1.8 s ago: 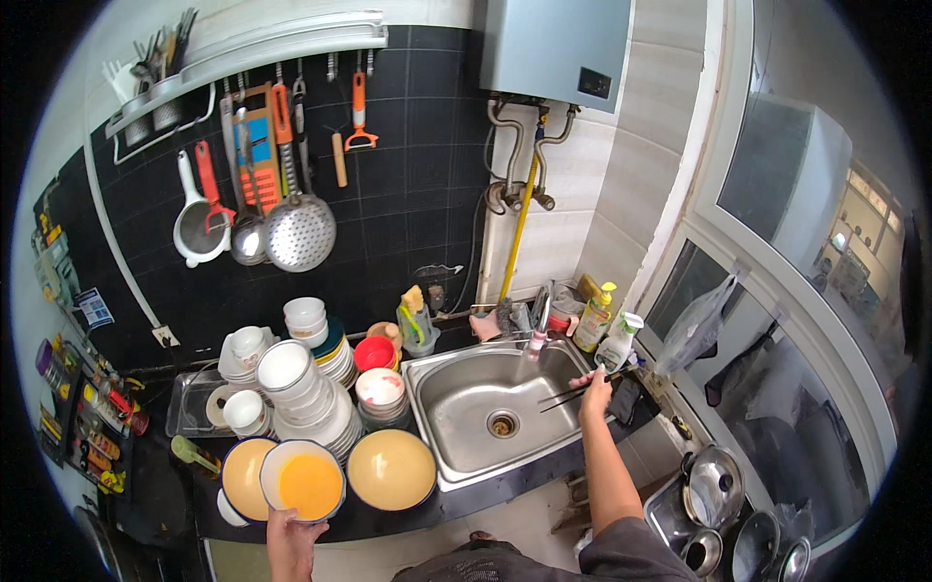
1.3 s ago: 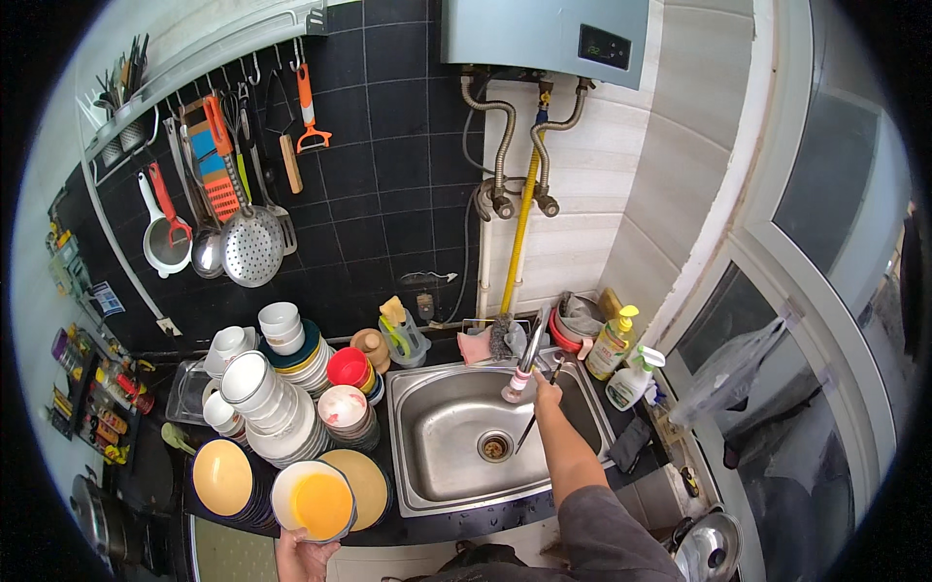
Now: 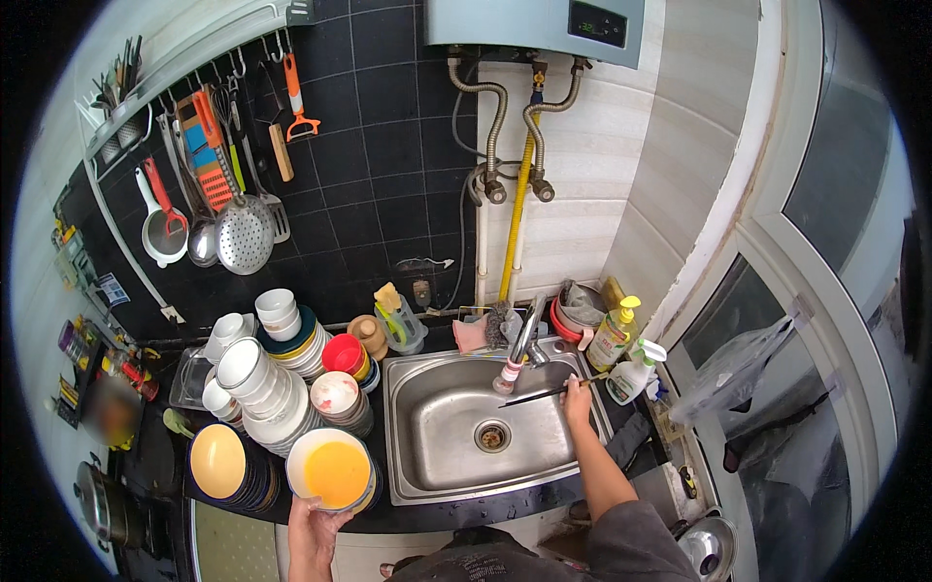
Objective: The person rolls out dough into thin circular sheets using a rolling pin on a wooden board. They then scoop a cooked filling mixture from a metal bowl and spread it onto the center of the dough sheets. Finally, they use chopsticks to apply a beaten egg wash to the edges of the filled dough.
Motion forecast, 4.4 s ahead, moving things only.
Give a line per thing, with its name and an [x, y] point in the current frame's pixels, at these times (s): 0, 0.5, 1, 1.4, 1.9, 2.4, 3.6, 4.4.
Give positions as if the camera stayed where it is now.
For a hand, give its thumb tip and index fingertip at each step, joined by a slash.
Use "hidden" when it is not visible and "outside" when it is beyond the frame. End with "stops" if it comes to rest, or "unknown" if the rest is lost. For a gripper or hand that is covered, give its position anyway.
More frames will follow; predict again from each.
white bowl of beaten egg: [331, 471] [344, 468] [339, 472] [337, 475] [337, 476] [335, 477] [341, 467] [301, 470]
pair of dark chopsticks: [553, 391] [561, 396] [558, 398] [534, 395] [561, 395] [539, 393] [553, 398] hidden
left hand: [317, 498]/[318, 474] [330, 494]/[335, 473] [326, 499]/[325, 473] [323, 502]/[322, 477] [323, 503]/[323, 479] [323, 504]/[320, 479] [331, 493]/[336, 469] [277, 488]/[292, 468]
right hand: [571, 375]/[565, 385] [586, 386]/[571, 395] [590, 389]/[573, 395] [562, 385]/[546, 392] [590, 388]/[573, 394] [563, 379]/[548, 390] [552, 364]/[554, 377] [583, 429]/[595, 449]

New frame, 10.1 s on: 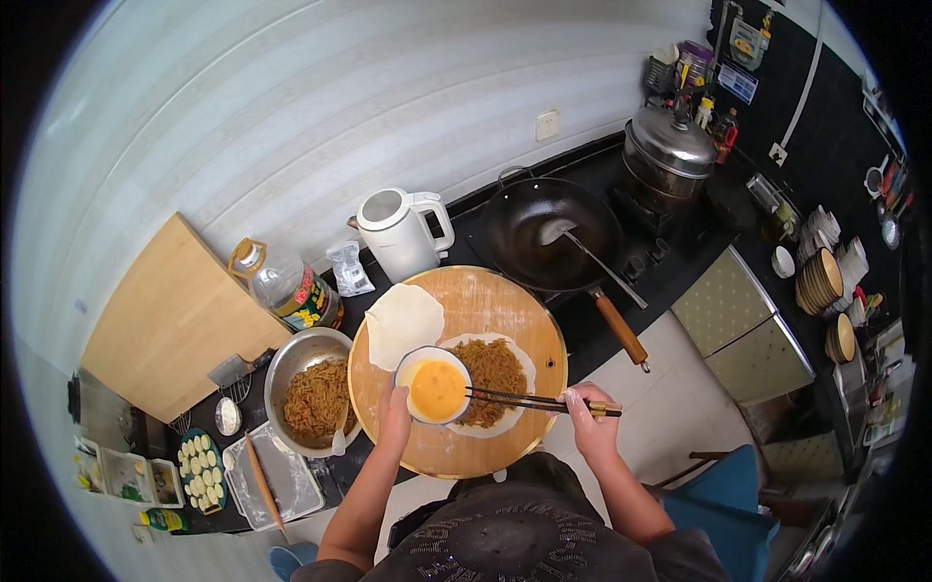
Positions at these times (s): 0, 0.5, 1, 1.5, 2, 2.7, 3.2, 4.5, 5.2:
white bowl of beaten egg: [433, 384] [437, 379] [447, 372] [455, 368] [461, 365] [464, 360] [444, 367] [427, 367] [434, 365]
pair of dark chopsticks: [543, 402] [558, 396] [550, 390] [550, 389] [553, 385] [549, 378] [529, 380] [504, 364] [516, 379]
left hand: [403, 389]/[405, 373] [408, 381]/[410, 366] [418, 372]/[418, 355] [427, 368]/[426, 350] [434, 363]/[433, 345] [438, 357]/[435, 339] [416, 368]/[415, 348] [401, 371]/[397, 352] [406, 368]/[407, 349]
right hand: [568, 395]/[564, 401] [581, 388]/[576, 395] [569, 383]/[564, 390] [565, 382]/[560, 388] [566, 378]/[561, 382] [561, 372]/[555, 377] [539, 374]/[536, 377] [507, 358]/[507, 359] [523, 369]/[522, 376]

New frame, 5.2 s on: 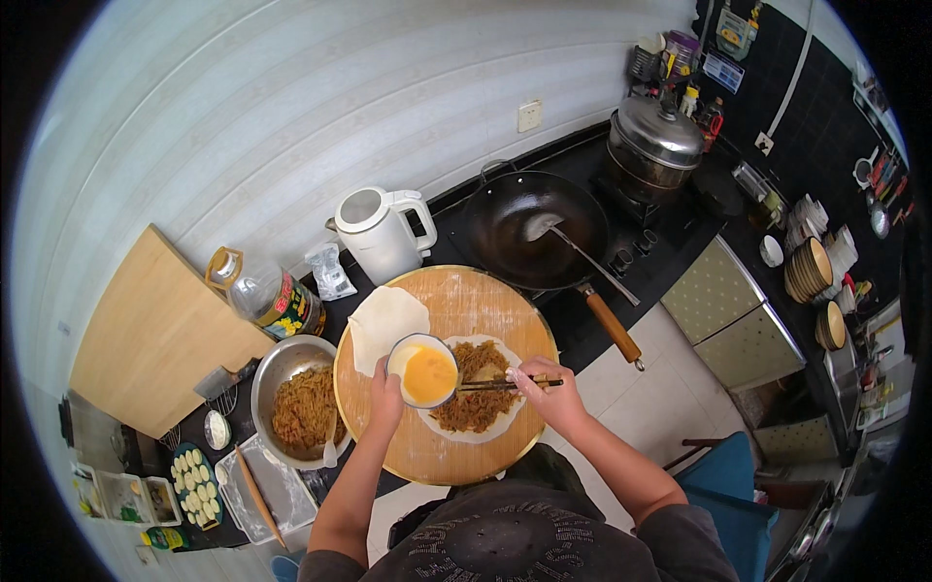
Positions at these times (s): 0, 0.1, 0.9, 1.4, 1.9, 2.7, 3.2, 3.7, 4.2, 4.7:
white bowl of beaten egg: [422, 370] [420, 375] [406, 385] [405, 377] [420, 357] [417, 386] [413, 400] [408, 393] [414, 399] [415, 405]
pair of dark chopsticks: [508, 384] [505, 391] [503, 397] [498, 383] [515, 367] [532, 367] [510, 390] [504, 427] [487, 433] [474, 471]
left hand: [393, 375]/[393, 354] [390, 380]/[389, 361] [376, 395]/[373, 377] [375, 385]/[374, 366] [390, 363]/[392, 346] [388, 398]/[391, 380] [384, 412]/[386, 390] [381, 408]/[382, 385] [389, 415]/[390, 396] [390, 420]/[403, 411]
right hand: [515, 374]/[515, 381] [511, 384]/[513, 388] [512, 388]/[509, 391] [506, 375]/[506, 382] [524, 362]/[525, 365] [543, 354]/[542, 363] [522, 378]/[520, 384] [512, 427]/[510, 424] [496, 457]/[493, 448] [486, 499]/[484, 490]

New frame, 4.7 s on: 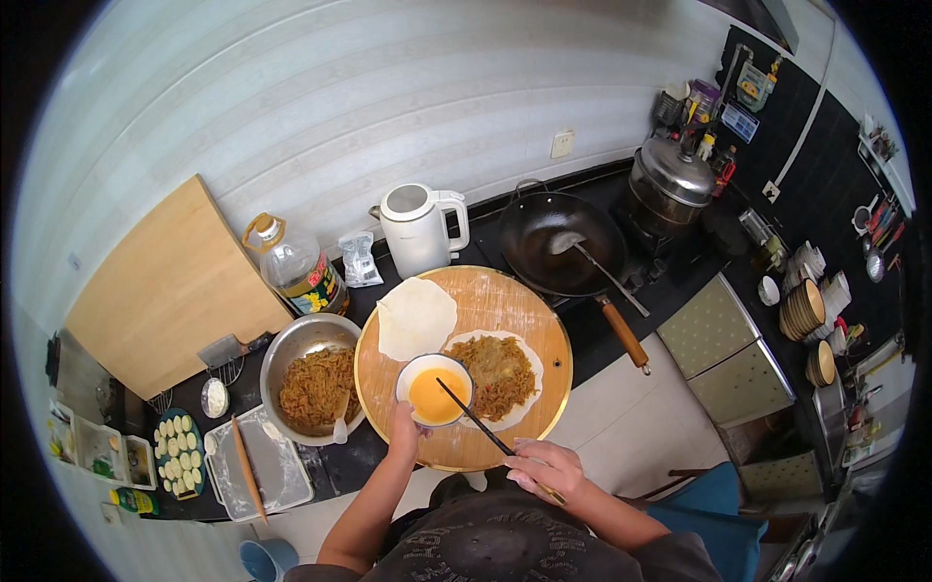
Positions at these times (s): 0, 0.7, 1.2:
white bowl of beaten egg: [434, 390] [432, 399] [471, 400]
pair of dark chopsticks: [501, 442] [524, 442] [549, 412]
left hand: [409, 401]/[421, 395] [408, 414]/[413, 397] [447, 418]/[454, 407]
right hand: [509, 472]/[510, 460] [557, 457]/[549, 457] [592, 408]/[580, 410]

